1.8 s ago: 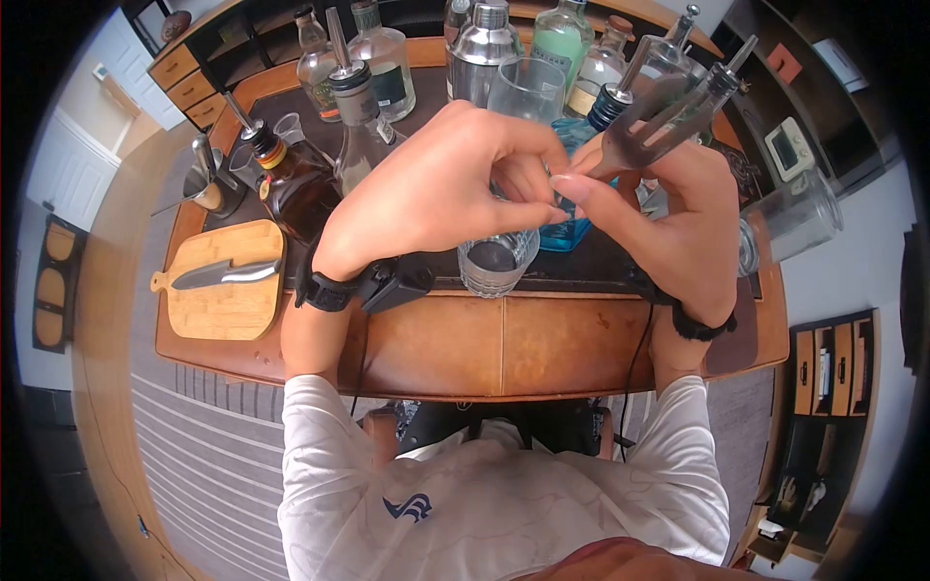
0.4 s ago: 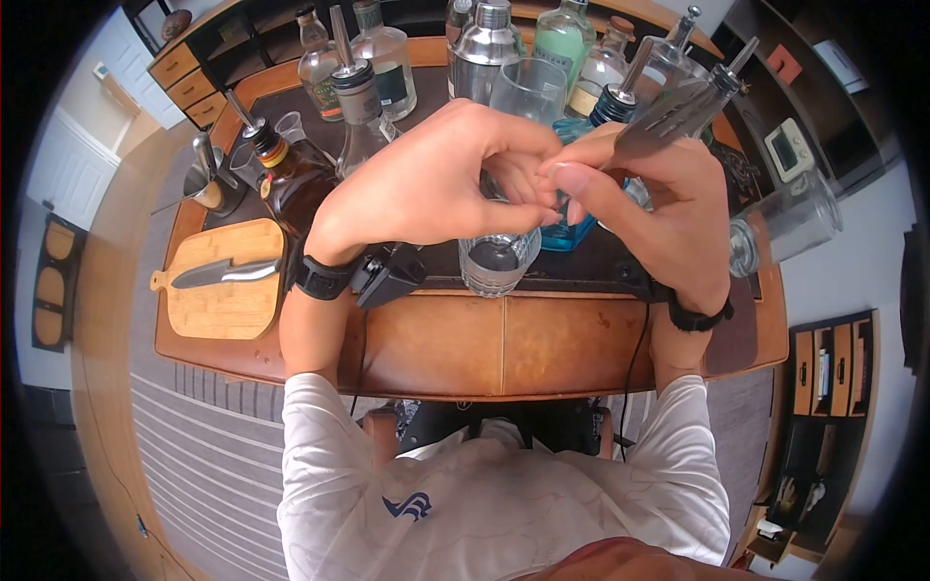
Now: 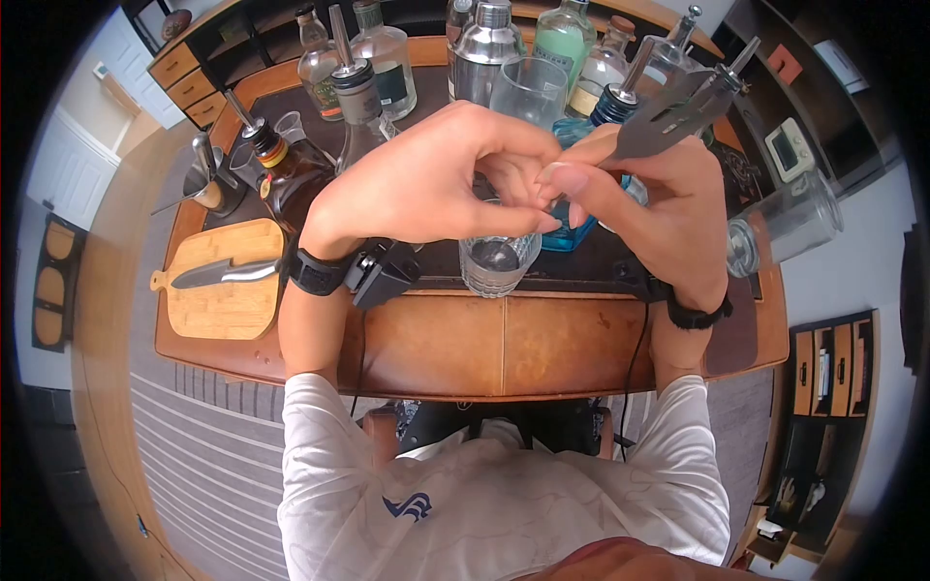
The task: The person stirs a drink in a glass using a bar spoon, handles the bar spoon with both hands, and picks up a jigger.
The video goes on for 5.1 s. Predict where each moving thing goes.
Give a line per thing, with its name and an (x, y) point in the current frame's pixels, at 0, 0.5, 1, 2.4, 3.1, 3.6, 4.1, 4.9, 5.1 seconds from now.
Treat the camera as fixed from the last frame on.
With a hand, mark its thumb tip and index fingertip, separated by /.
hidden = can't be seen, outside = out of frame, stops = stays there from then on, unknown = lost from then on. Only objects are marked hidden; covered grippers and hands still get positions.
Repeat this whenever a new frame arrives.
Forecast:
metal bar spoon with fork end: (584, 171) (581, 169) (561, 161) (562, 149) (581, 156) (557, 151) (564, 145) (581, 166) (576, 160)
left hand: (542, 230)/(554, 191) (547, 228)/(564, 187) (528, 194)/(532, 157) (534, 184)/(537, 158) (549, 220)/(556, 191) (529, 206)/(539, 177) (539, 181)/(543, 149) (549, 222)/(559, 191) (545, 222)/(546, 196)
right hand: (551, 179)/(539, 158) (555, 163)/(558, 155) (555, 162)/(542, 143) (567, 144)/(551, 119) (571, 159)/(568, 138) (556, 155)/(556, 136) (568, 150)/(568, 131) (574, 168)/(569, 147) (566, 157)/(562, 145)

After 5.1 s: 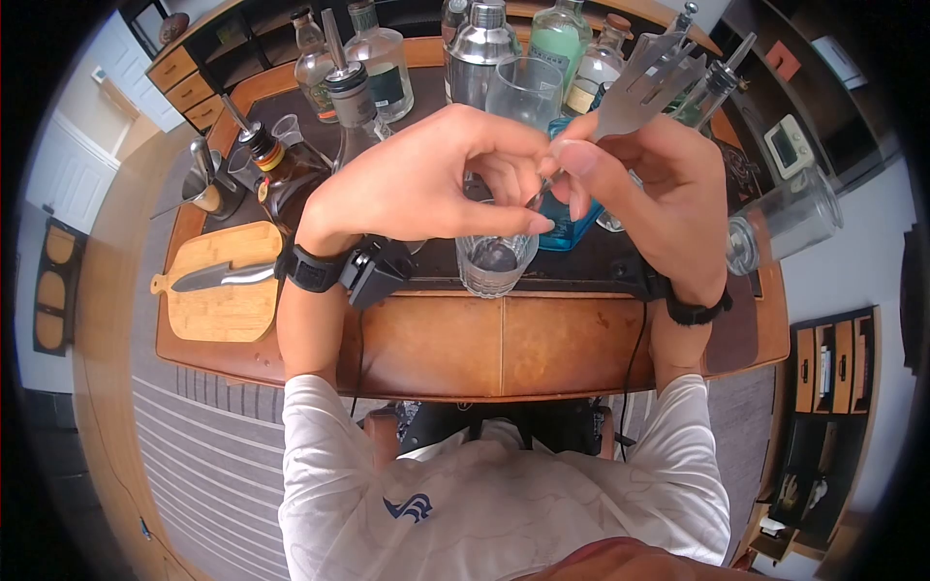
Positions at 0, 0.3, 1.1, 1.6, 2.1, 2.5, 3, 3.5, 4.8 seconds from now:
metal bar spoon with fork end: (570, 160) (559, 157) (575, 174) (561, 165) (582, 182) (574, 180) (570, 157) (581, 169) (569, 115)
left hand: (540, 223)/(541, 197) (527, 203)/(539, 168) (539, 231)/(553, 198) (545, 196)/(551, 160) (545, 218)/(556, 188) (540, 225)/(555, 196) (541, 203)/(546, 176) (554, 205)/(549, 183) (572, 129)/(573, 151)
right hand: (559, 157)/(555, 144) (561, 162)/(547, 142) (553, 180)/(563, 178) (560, 175)/(555, 156) (564, 191)/(569, 173) (557, 195)/(561, 183) (553, 168)/(539, 146) (574, 164)/(543, 150) (577, 90)/(507, 66)

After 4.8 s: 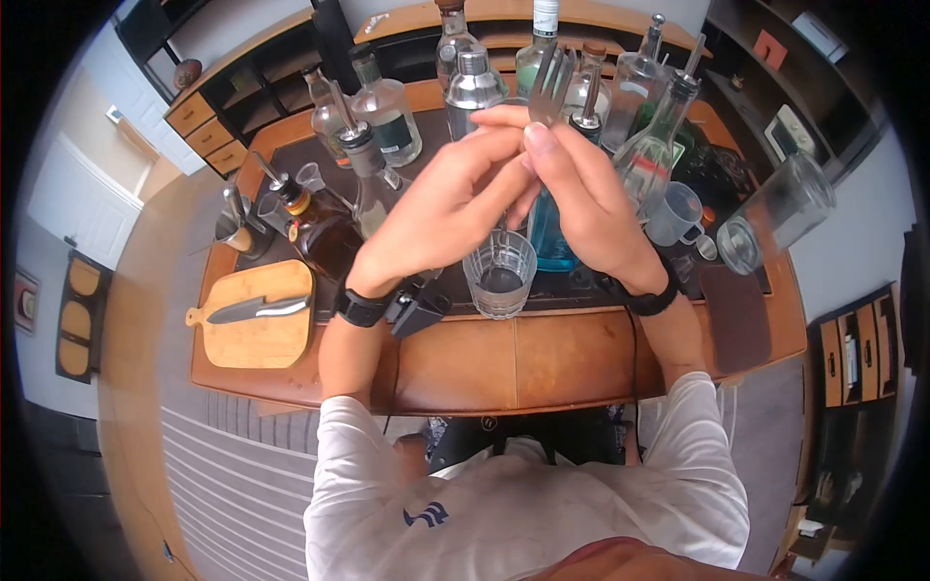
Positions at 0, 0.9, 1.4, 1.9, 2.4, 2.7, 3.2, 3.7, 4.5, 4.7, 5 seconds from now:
metal bar spoon with fork end: (532, 151) (518, 145) (512, 156) (519, 149) (525, 161) (521, 158) (520, 158) (519, 159) (522, 154) stops
left hand: (537, 162)/(544, 180) (502, 108)/(520, 191) (514, 132)/(525, 198) (524, 131)/(541, 191) (551, 144)/(539, 199) (575, 187)/(550, 201) (578, 239)/(563, 208) (575, 222)/(556, 184) (581, 205)/(537, 200) (580, 220)/(544, 196) (582, 222)/(556, 188)
right hand: (529, 132)/(478, 118) (541, 130)/(501, 91) (499, 158)/(468, 145) (513, 151)/(474, 139) (507, 157)/(476, 148) (500, 157)/(470, 149) (522, 148)/(497, 143) (496, 152)/(481, 146) (516, 191)/(487, 148) (515, 191)/(483, 149) (499, 182)/(488, 143)

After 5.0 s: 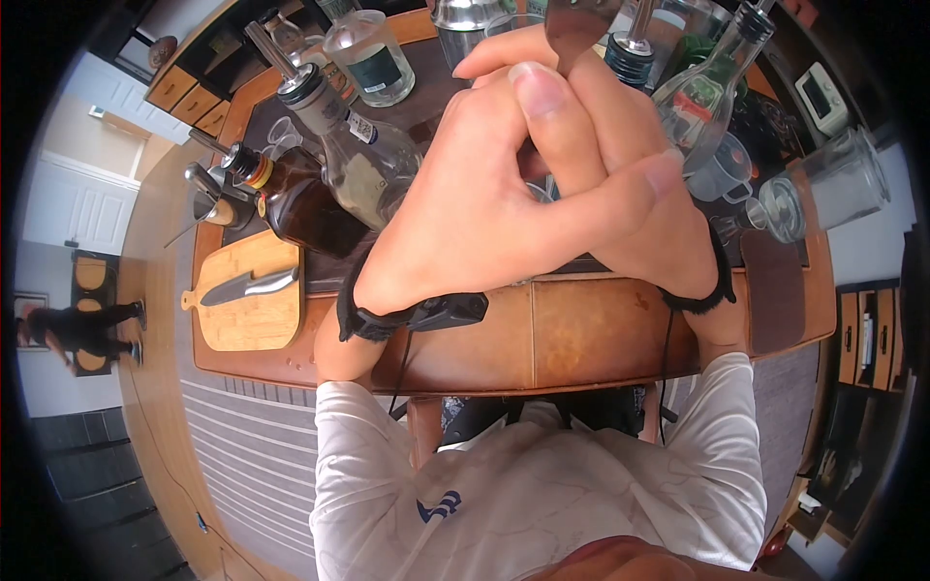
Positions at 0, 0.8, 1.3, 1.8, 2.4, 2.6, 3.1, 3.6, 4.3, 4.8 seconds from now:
metal bar spoon with fork end: (557, 96) (589, 124) (566, 103) (579, 119) (596, 129) (590, 120) (579, 115) (566, 97) (565, 103) (593, 121)
left hand: (643, 200)/(602, 142) (649, 236)/(649, 177) (649, 194)/(631, 140) (644, 208)/(627, 139) (662, 230)/(665, 154) (647, 215)/(640, 138) (644, 205)/(631, 135) (639, 192)/(619, 140) (617, 140)/(597, 153) (620, 179)/(606, 161)
right hand: (512, 132)/(491, 71) (494, 136)/(483, 83) (514, 151)/(463, 82) (523, 156)/(481, 98) (515, 170)/(485, 111) (518, 173)/(477, 111) (517, 156)/(483, 102) (497, 117)/(478, 95) (541, 69)/(496, 69) (568, 76)/(531, 80)

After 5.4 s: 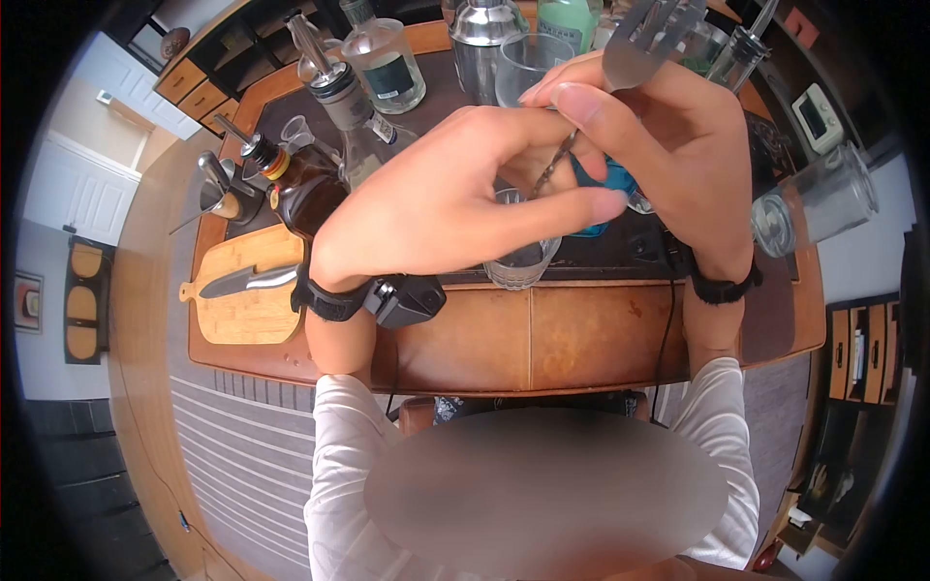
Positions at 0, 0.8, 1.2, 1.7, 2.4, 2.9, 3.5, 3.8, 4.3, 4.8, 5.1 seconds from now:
metal bar spoon with fork end: (575, 134) (621, 135) (574, 137) (577, 124) (577, 130) (576, 128) (562, 138) (567, 122) (585, 110) (563, 116) (564, 124)
left hand: (583, 209)/(575, 192) (594, 192)/(587, 178) (555, 209)/(540, 190) (568, 164)/(544, 154) (567, 189)/(561, 187) (565, 173)/(551, 156) (555, 186)/(545, 169) (563, 163)/(547, 147) (579, 153)/(577, 143) (562, 166)/(564, 151) (563, 173)/(552, 165)
right hand: (574, 104)/(552, 97) (633, 102)/(624, 92) (592, 108)/(577, 87) (598, 115)/(601, 88) (592, 111)/(573, 86) (591, 106)/(576, 78) (569, 141)/(562, 115) (568, 114)/(569, 94) (571, 86)/(572, 75) (569, 96)/(565, 102) (559, 99)/(572, 109)

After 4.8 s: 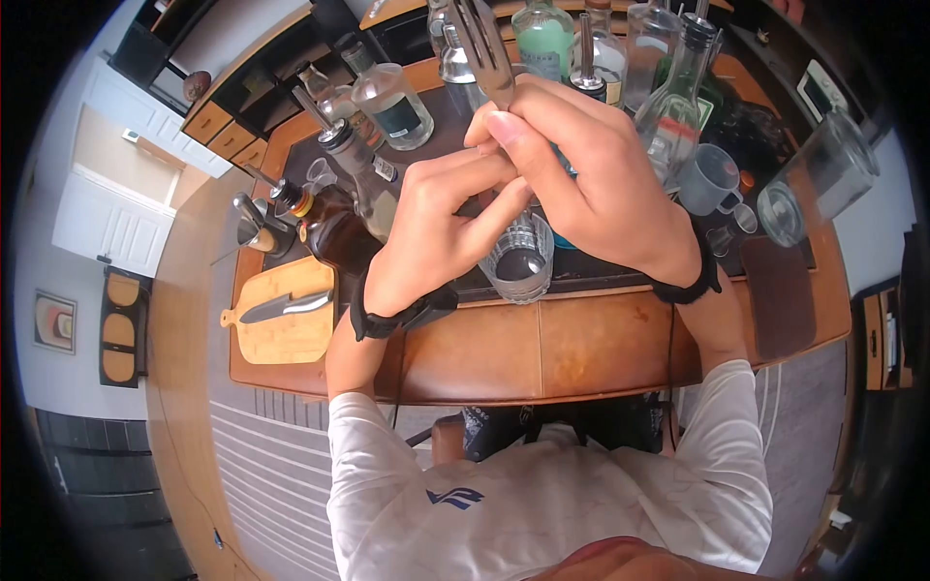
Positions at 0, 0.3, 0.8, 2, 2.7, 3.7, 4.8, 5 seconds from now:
metal bar spoon with fork end: (510, 142) (513, 149) (520, 152) (519, 165) (533, 172) (520, 165) (514, 163) (522, 156)
left hand: (526, 184)/(527, 171) (529, 191)/(519, 185) (533, 197)/(492, 210) (588, 404)/(584, 369) (579, 406)/(589, 370) (589, 395)/(591, 365) (599, 385)/(592, 361) (600, 384)/(593, 360)
right hand: (495, 129)/(501, 132) (488, 132)/(508, 137) (501, 139)/(524, 127) (504, 189)/(514, 193) (521, 187)/(526, 198) (509, 175)/(511, 186) (503, 166)/(508, 180) (514, 152)/(523, 167)

